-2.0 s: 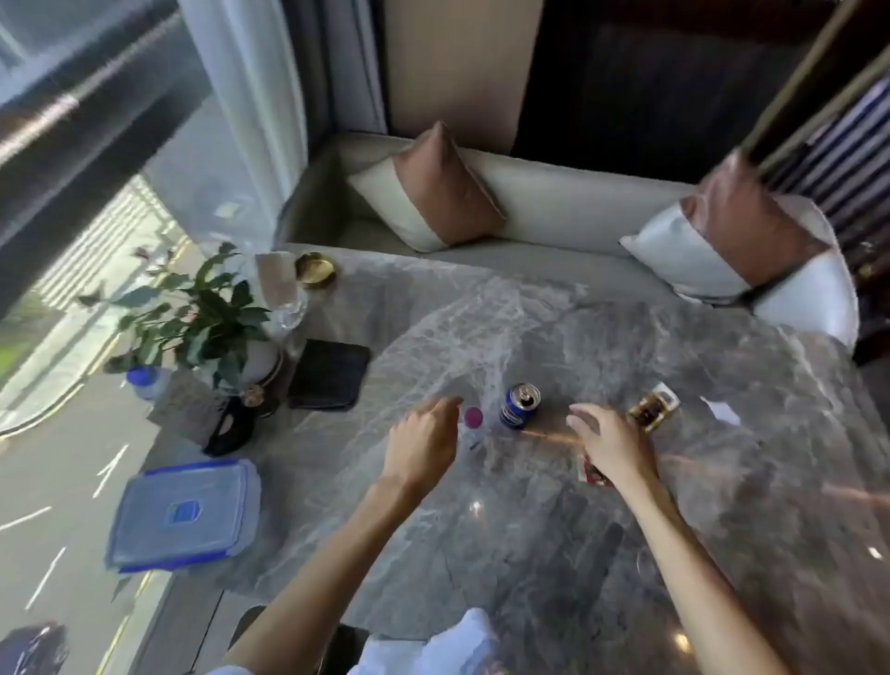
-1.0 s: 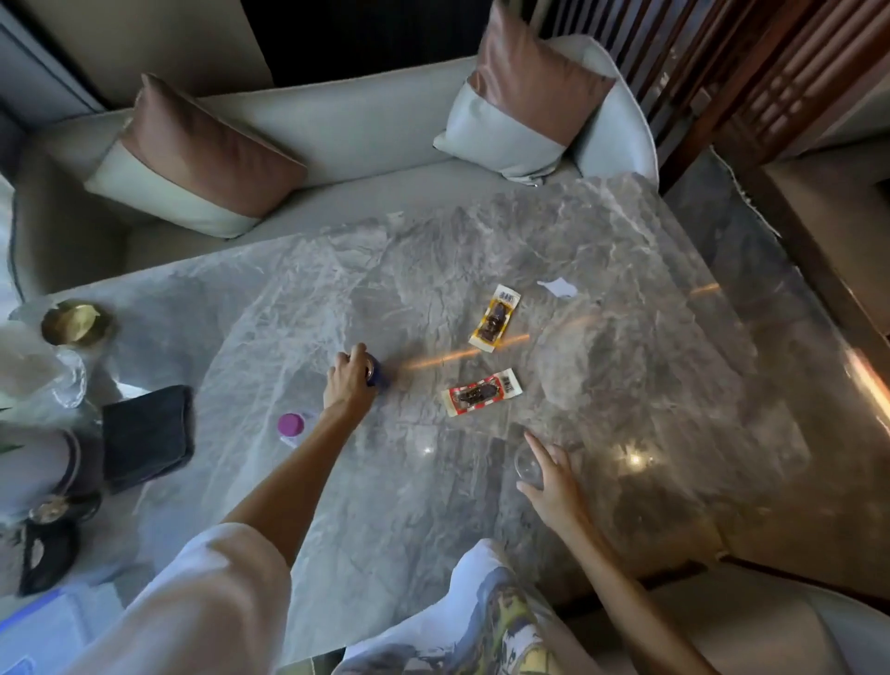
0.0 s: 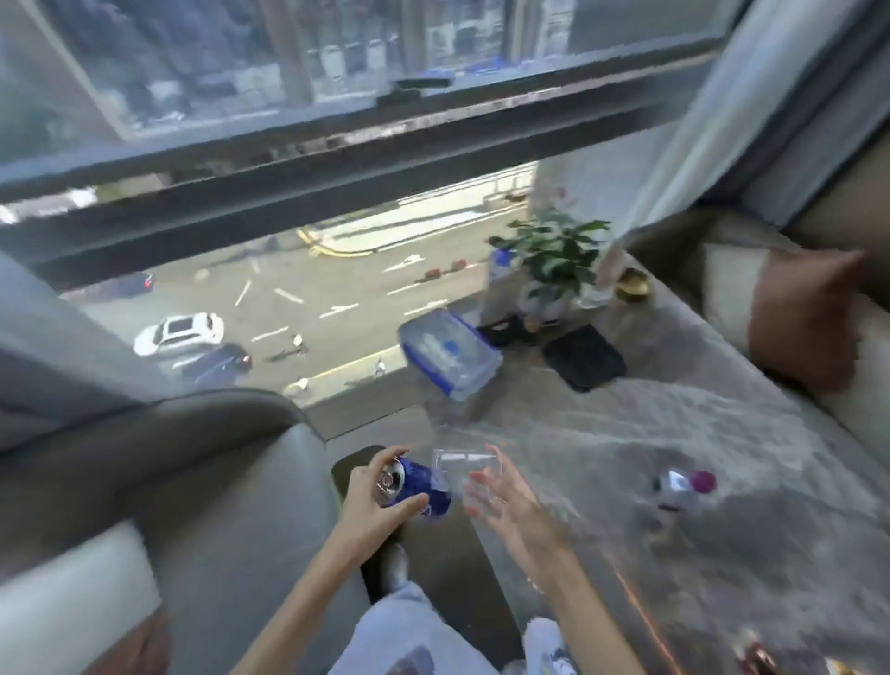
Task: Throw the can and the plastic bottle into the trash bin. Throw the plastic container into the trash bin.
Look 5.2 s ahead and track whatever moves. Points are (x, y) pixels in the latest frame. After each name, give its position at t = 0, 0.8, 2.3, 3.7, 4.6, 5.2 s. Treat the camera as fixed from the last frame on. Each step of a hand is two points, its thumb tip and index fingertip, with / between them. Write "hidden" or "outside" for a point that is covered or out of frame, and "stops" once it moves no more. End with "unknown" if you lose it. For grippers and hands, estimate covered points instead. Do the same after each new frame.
blue soda can: (414, 487) (355, 501) hidden hidden (384, 511) (384, 511)
clear plastic cup: (466, 470) (363, 458) hidden hidden hidden hidden
clear plastic bottle with purple cap: (673, 488) (673, 488) (673, 488) (673, 526) (435, 430) (318, 450)
left hand: (428, 503)/(411, 451) (358, 495)/(338, 487) (391, 497)/(387, 491) (699, 519)/(693, 497) (397, 426)/(396, 424) (272, 451)/(271, 454)
right hand: (477, 478)/(484, 448) (372, 460)/(384, 464) (404, 520)/(409, 494) (715, 542)/(690, 530) (485, 433)/(485, 419) (347, 436)/(359, 427)

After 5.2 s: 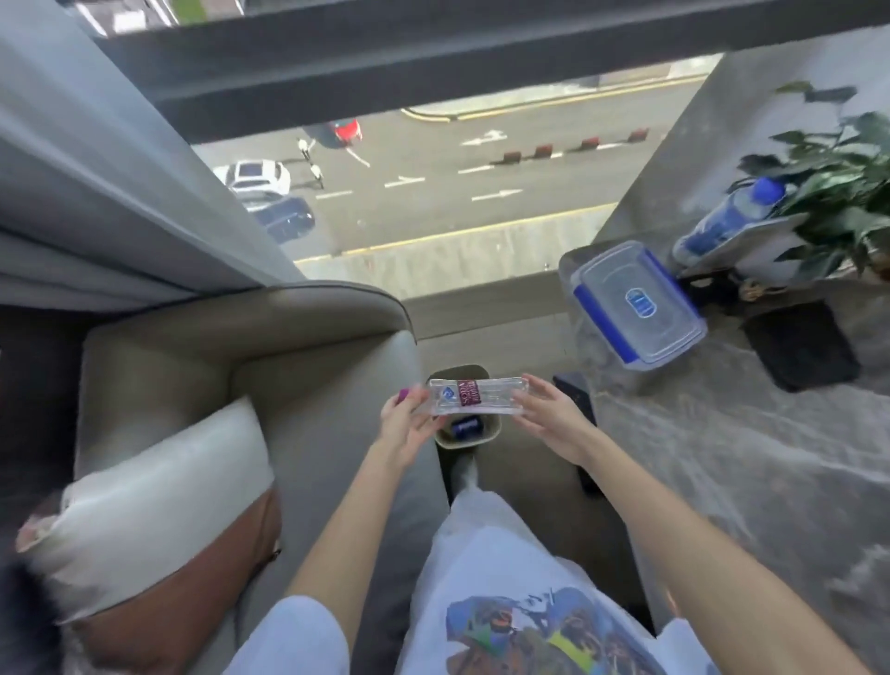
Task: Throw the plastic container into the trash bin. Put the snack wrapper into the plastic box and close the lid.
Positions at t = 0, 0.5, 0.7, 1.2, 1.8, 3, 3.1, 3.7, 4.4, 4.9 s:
clear plastic box with blue clips: (633, 310) (633, 310) (633, 310) (633, 310) (633, 310) (633, 310) (633, 310) (633, 310) (633, 310) (667, 348)
clear box lid with blue label: (640, 302) (640, 302) (640, 302) (640, 302) (640, 302) (640, 302) (640, 302) (640, 302) (640, 302) (671, 342)
left hand: (424, 394)/(416, 391) (429, 370)/(425, 374) (429, 379)/(429, 378) (450, 385)/(452, 385) (451, 395)/(443, 394) (683, 461)/(682, 449) (756, 512)/(756, 497) outside (602, 275)/(568, 263) (647, 348)/(625, 344)
right hand: (513, 397)/(517, 382) (494, 387)/(494, 398) (492, 387)/(495, 398) (484, 406)/(483, 413) (470, 410)/(476, 419) (744, 510)/(757, 488) (826, 589)/(844, 565) outside (714, 305)/(727, 289) (733, 332)/(730, 340)

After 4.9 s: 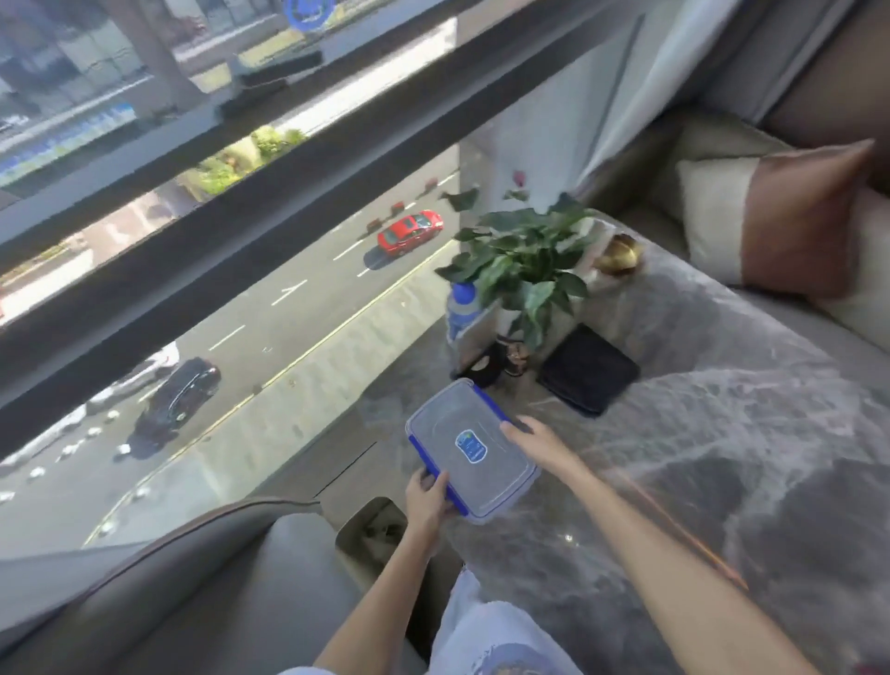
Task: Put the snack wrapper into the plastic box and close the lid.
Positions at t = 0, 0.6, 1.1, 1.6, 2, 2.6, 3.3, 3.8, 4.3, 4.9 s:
clear plastic box with blue clips: (471, 454) (773, 669) outside outside outside outside (674, 625) (651, 614) stops
clear box lid with blue label: (471, 447) (768, 656) outside outside outside outside outside outside stops
left hand: (448, 473)/(436, 470) (737, 649)/(722, 617) outside/(737, 664) outside/(721, 661) (691, 671)/(690, 654) outside (620, 605)/(623, 585) (605, 593)/(602, 573) (823, 642)/(820, 620) outside
right hand: (501, 425)/(516, 418) outside outside outside outside outside outside outside outside outside

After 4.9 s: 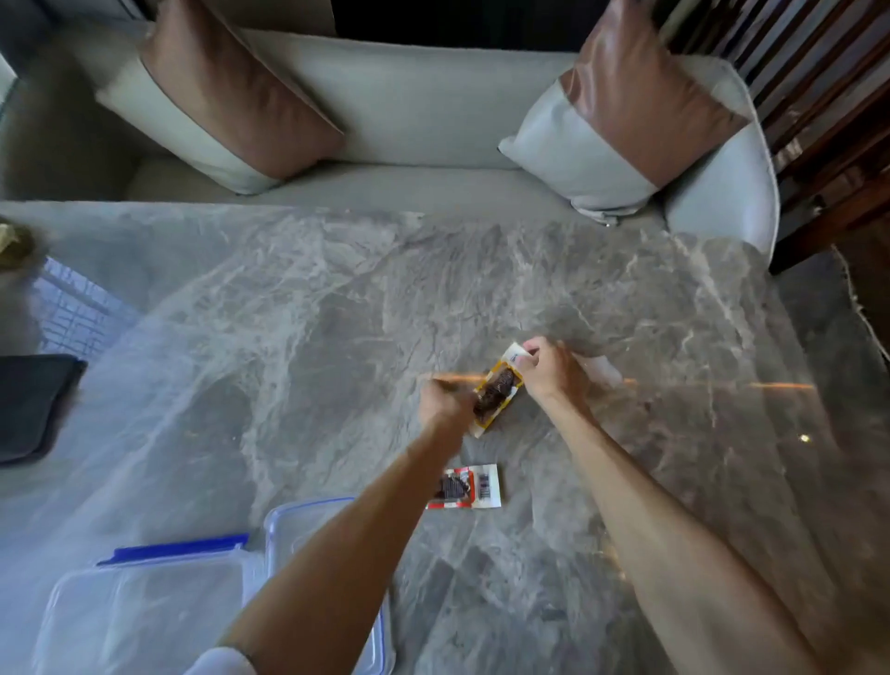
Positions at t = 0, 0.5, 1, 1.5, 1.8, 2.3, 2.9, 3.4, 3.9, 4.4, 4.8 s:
clear box lid with blue label: (313, 543) (313, 543) (313, 543) (313, 543) (313, 543) (313, 543) (313, 543) (313, 543) (313, 543) (313, 543) (329, 590)
yellow snack wrapper: (496, 390) (470, 438) (449, 471) (448, 511) (474, 500) (483, 572) (436, 594) (157, 621) (207, 626) stops
red snack wrapper: (460, 488) (460, 488) (460, 488) (431, 489) (472, 488) (485, 562) (429, 637) outside (132, 638) hidden hidden
left hand: (474, 397)/(464, 391) (428, 449)/(422, 424) (410, 476)/(416, 464) (424, 511)/(406, 471) (446, 522)/(441, 496) (447, 594)/(458, 569) (384, 642)/(389, 602) outside/(46, 661) outside/(105, 617) (150, 624)/(175, 586) (285, 551)/(300, 499)
right hand: (522, 357)/(525, 353) (505, 452)/(497, 452) (498, 467)/(492, 467) (481, 484)/(489, 486) (520, 498)/(522, 485) (526, 566)/(522, 562) (472, 596)/(464, 584) (147, 644)/(159, 621) (172, 654)/(212, 605) (268, 615)/(287, 581) outside

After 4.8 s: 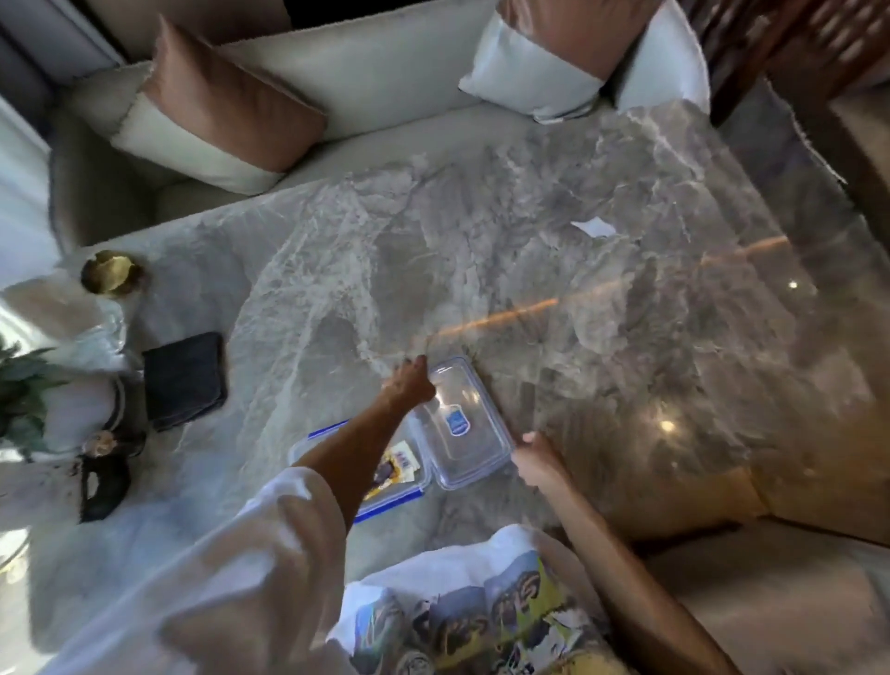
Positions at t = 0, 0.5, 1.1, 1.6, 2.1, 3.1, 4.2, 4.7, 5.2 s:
clear plastic box with blue clips: (373, 473) (373, 473) (373, 473) (373, 473) (361, 469) (359, 453) (358, 456) (392, 448) (400, 457)
clear box lid with blue label: (456, 420) (457, 386) (354, 446) (364, 463) (360, 462) (357, 447) (357, 451) (394, 440) (402, 451)
yellow snack wrapper: (389, 469) (389, 469) (389, 469) (389, 469) (370, 466) (366, 455) (368, 455) (407, 447) (412, 458)
left hand: (425, 389)/(420, 363) (418, 358)/(406, 346) (304, 499)/(294, 490) (307, 521)/(295, 499) (294, 477)/(268, 456) (318, 467)/(312, 470) (325, 470)/(311, 469) (335, 494)/(307, 482) (361, 477)/(345, 481)
right hand: (510, 446)/(513, 449) (514, 428)/(515, 406) (389, 424)/(390, 400) (412, 453)/(413, 417) (400, 497)/(432, 423) (376, 448)/(405, 424) (383, 443)/(390, 424) (400, 414)/(410, 366) (416, 450)/(430, 376)

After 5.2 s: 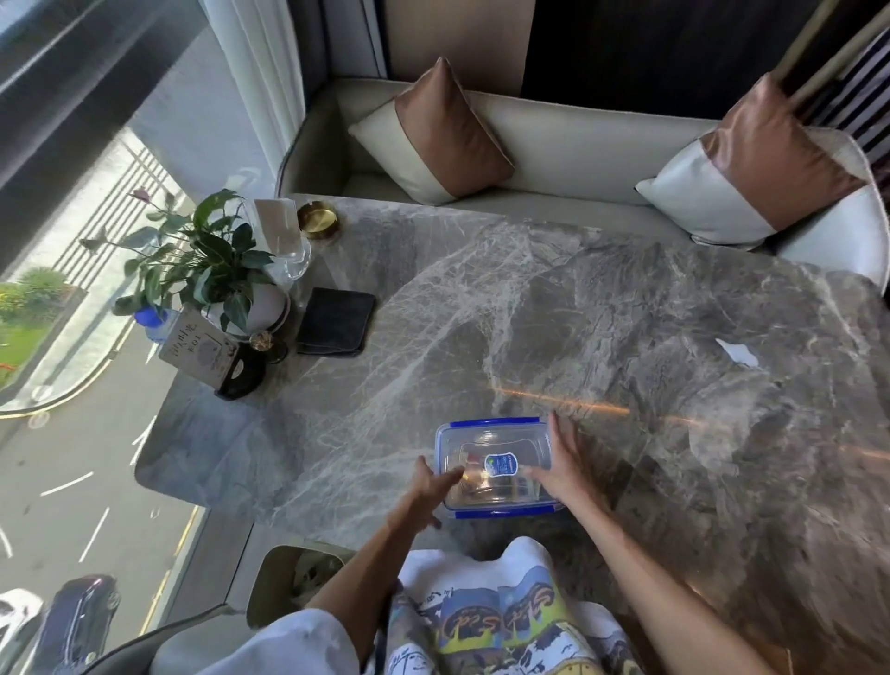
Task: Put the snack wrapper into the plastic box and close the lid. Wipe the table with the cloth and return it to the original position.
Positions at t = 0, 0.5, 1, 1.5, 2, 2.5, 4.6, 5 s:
clear plastic box with blue clips: (498, 469) (456, 474) (292, 469) (206, 445) (205, 442) stops
clear box lid with blue label: (501, 465) (455, 469) (290, 464) (205, 438) (204, 435) stops
yellow snack wrapper: (492, 479) (446, 485) (279, 482) (194, 456) (191, 450) hidden hidden hidden
dark folded cloth: (335, 322) (335, 322) (335, 322) (335, 322) (335, 322) (335, 322) hidden (587, 345)
left hand: (464, 469)/(440, 467) (437, 482)/(433, 489) (284, 491)/(279, 493) (201, 464)/(199, 479) (196, 463)/(193, 470) (203, 453)/(169, 435) unknown
right hand: (517, 470)/(552, 412) (457, 469)/(494, 439) (285, 463)/(319, 432) (221, 436)/(261, 396) (222, 432)/(260, 399) (214, 454)/(213, 413) unknown

